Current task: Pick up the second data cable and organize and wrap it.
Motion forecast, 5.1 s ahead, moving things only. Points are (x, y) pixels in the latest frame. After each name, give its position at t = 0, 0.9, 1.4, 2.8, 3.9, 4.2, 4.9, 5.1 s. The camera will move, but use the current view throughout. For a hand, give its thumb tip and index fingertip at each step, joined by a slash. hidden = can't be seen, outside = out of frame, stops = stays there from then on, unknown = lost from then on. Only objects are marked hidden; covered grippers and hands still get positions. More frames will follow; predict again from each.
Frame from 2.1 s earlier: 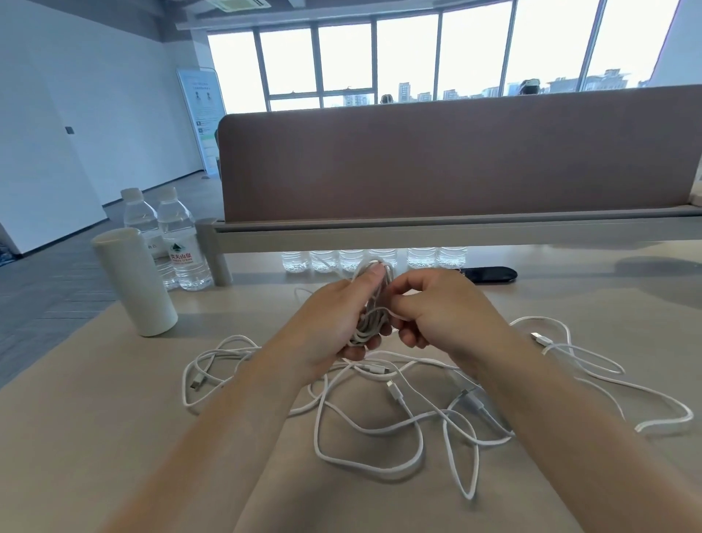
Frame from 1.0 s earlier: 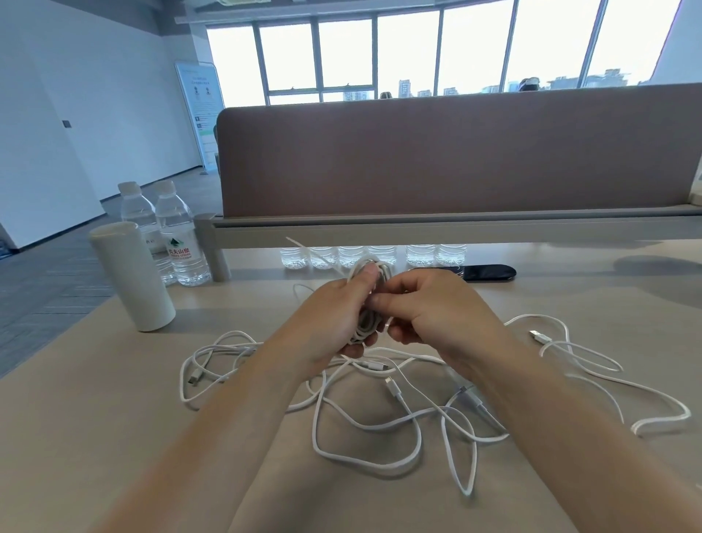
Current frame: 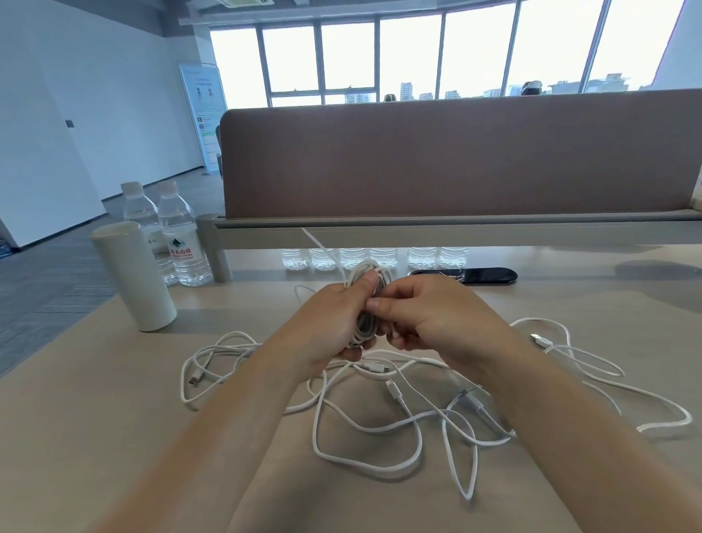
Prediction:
coiled white data cable: (367, 304) (374, 313) (367, 320) (360, 294) (377, 309) (387, 318) (399, 337) (400, 341)
white cable tie: (324, 249) hidden hidden (365, 290) (384, 310) (392, 320) (402, 337) (403, 342)
left hand: (376, 268)/(389, 311) (382, 289)/(387, 324) (381, 291)/(392, 325) (360, 258)/(378, 295) (384, 273)/(403, 313) (395, 285)/(408, 329) (409, 304)/(407, 348) (414, 309)/(409, 357)
right hand: (368, 304)/(371, 318) (389, 277)/(389, 279) (392, 279)/(393, 305) (377, 303)/(377, 313) (399, 339)/(390, 337) (413, 347)/(400, 349) (426, 353)/(431, 359) (430, 354)/(437, 364)

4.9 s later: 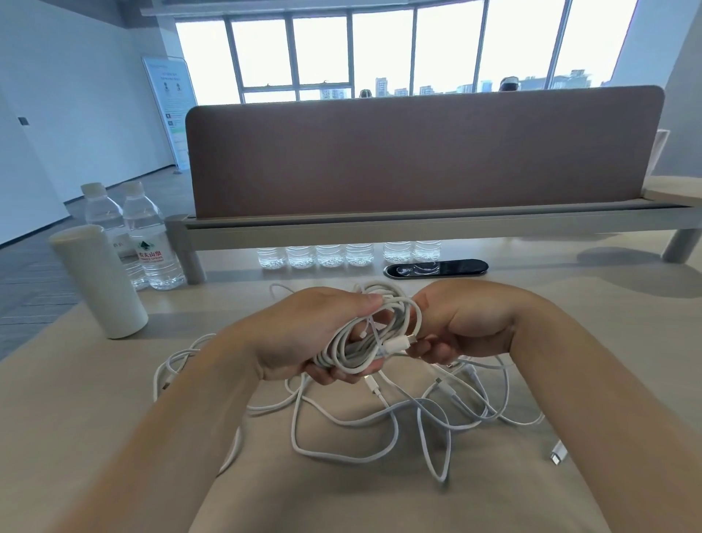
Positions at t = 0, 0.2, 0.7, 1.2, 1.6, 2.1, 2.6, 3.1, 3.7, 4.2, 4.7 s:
coiled white data cable: (373, 331) (373, 334) (383, 361) (396, 383) (391, 374) (344, 288) (341, 280) (335, 279) (337, 286) (344, 290) (346, 290)
white cable tie: (375, 331) (376, 335) (388, 359) (395, 342) (386, 337) (354, 278) (351, 273) (347, 275) (347, 284) hidden hidden
left hand: (381, 298)/(380, 341) (385, 303)/(382, 350) (400, 335)/(386, 376) (423, 366)/(418, 418) (420, 354)/(417, 404) (347, 261)/(374, 299) (339, 254)/(362, 284) (334, 253)/(360, 274) (340, 263)/(361, 289) (351, 265)/(370, 294) (351, 265)/(362, 297)
right hand: (400, 344)/(404, 350) (403, 346)/(410, 355) (418, 353)/(408, 353) (383, 331)/(390, 329) (370, 323)/(377, 324) (385, 251)/(388, 263) (355, 273)/(359, 274) (354, 278)/(352, 276) (352, 288)/(351, 290) (355, 276)/(353, 281) (363, 279)/(356, 282)

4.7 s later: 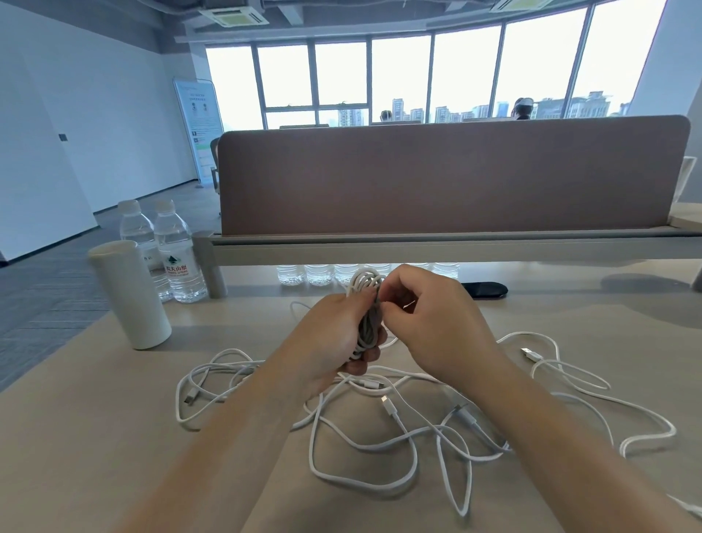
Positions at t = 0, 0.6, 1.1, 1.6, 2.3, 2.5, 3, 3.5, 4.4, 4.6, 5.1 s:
coiled white data cable: (367, 312) (371, 327) (372, 331) (370, 326) (363, 315) (365, 319) (356, 323) (359, 325) (381, 355) (382, 355) (372, 337)
white cable tie: hidden hidden hidden hidden (367, 304) (370, 302) (369, 314) (368, 306) (398, 340) (395, 332) (393, 304)
left hand: (373, 288)/(383, 319) (384, 308)/(385, 333) (384, 307)/(389, 329) (376, 289)/(392, 323) (357, 294)/(368, 321) (363, 298)/(372, 324) (362, 303)/(371, 317) (367, 302)/(374, 320) (398, 333)/(402, 357) (398, 335)/(407, 358) (387, 307)/(400, 323)
right hand: (385, 302)/(379, 306) (389, 308)/(359, 277) (393, 305)/(367, 288) (391, 306)/(365, 289) (388, 308)/(378, 310) (384, 305)/(372, 302) (375, 321)/(358, 304) (373, 318)/(367, 322) (390, 320)/(393, 327) (391, 317)/(394, 325) (395, 299)/(396, 307)

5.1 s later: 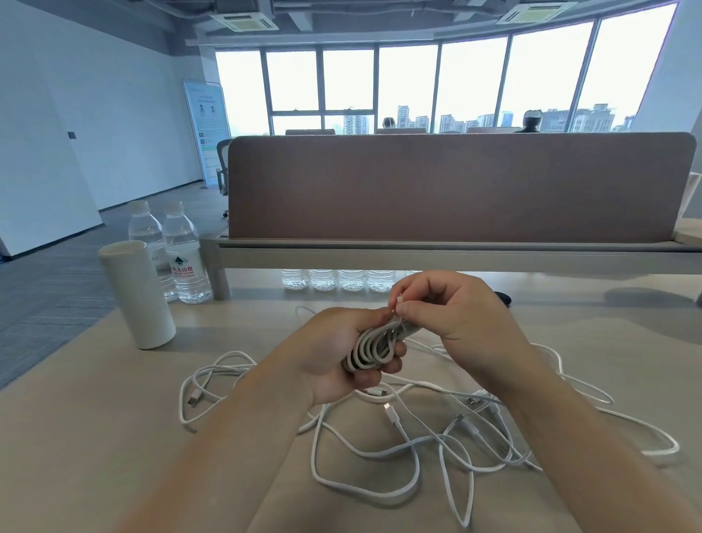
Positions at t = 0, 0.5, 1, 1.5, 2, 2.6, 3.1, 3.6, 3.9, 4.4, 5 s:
coiled white data cable: (377, 344) (373, 337) (374, 333) (367, 322) (366, 322) (373, 318) (374, 305) (373, 304) (361, 293) (376, 298) (380, 303)
white cable tie: (399, 312) (391, 310) (391, 300) (388, 300) (389, 299) (388, 307) (390, 312) (387, 318) (377, 313) (384, 319) (385, 319)
left hand: (393, 315)/(406, 331) (390, 316)/(410, 294) (389, 305)/(394, 310) (379, 300)/(380, 302) (379, 299)/(381, 304) (381, 303)/(387, 310) (383, 296)/(398, 281) (389, 299)/(391, 310) (368, 287)/(374, 293) (383, 295)/(382, 283) (387, 319)/(389, 323)
right hand: (401, 307)/(402, 315) (401, 308)/(398, 313) (398, 298)/(398, 306) (398, 296)/(394, 305) (396, 299)/(392, 306) (389, 304)/(389, 314) (401, 314)/(396, 331) (393, 318)/(385, 336) (392, 319)/(392, 340) (386, 325)/(387, 346) (390, 324)/(387, 343)

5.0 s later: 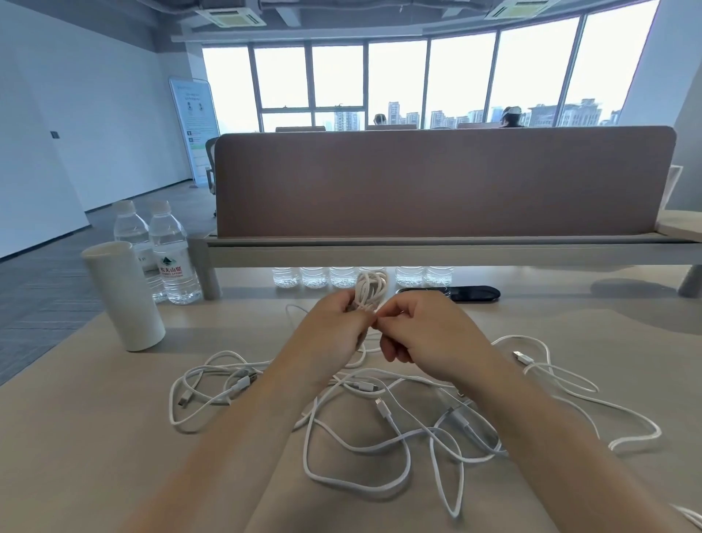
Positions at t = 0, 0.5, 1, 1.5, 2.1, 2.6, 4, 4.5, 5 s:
coiled white data cable: (369, 299) (372, 303) (370, 300) (364, 304) (368, 318) (363, 306) (35, 463) outside outside
white cable tie: (374, 315) (380, 316) (382, 318) (373, 320) (378, 329) (374, 318) hidden hidden hidden
left hand: (376, 315)/(378, 319) (373, 324)/(374, 297) (383, 308)/(377, 311) (367, 302)/(365, 314) (376, 322)/(366, 320) (370, 306)/(365, 317) (0, 479)/(43, 486) outside outside
right hand: (379, 320)/(376, 338) (385, 315)/(384, 330) (389, 321)/(376, 328) (383, 326)/(380, 341) (386, 335)/(382, 348) (379, 330)/(377, 345) (79, 444)/(61, 492) outside outside

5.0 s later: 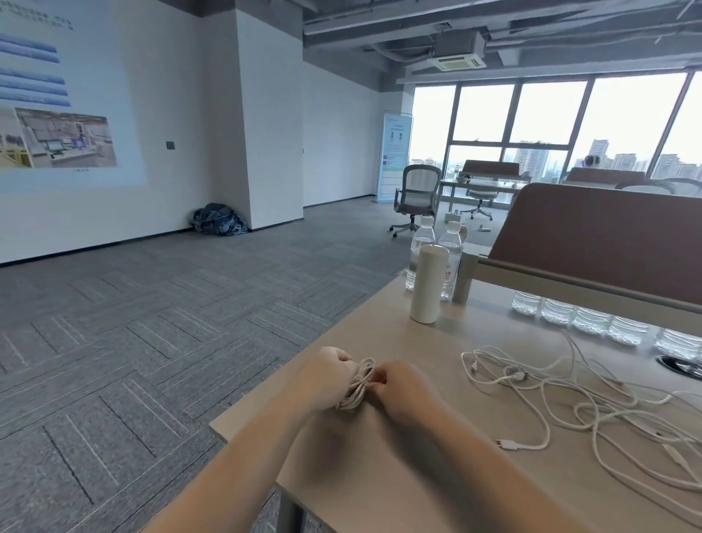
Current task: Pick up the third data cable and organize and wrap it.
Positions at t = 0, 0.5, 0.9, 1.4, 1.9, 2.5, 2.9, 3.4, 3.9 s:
loose white data cable: (609, 404) (609, 404) (609, 404) (609, 404) (683, 408) (642, 420) (636, 417) (639, 415) (667, 320)
left hand: (350, 367)/(356, 378) (393, 338)/(403, 342) (540, 363)/(551, 373) (658, 403)/(678, 421) (656, 373)/(667, 379) (657, 455)/(641, 437) (606, 447)/(618, 446) (610, 439)/(603, 415) (677, 329)/(678, 346)
right hand: (369, 387)/(370, 395) (413, 374)/(409, 377) (576, 397)/(581, 413) outside outside outside outside outside outside

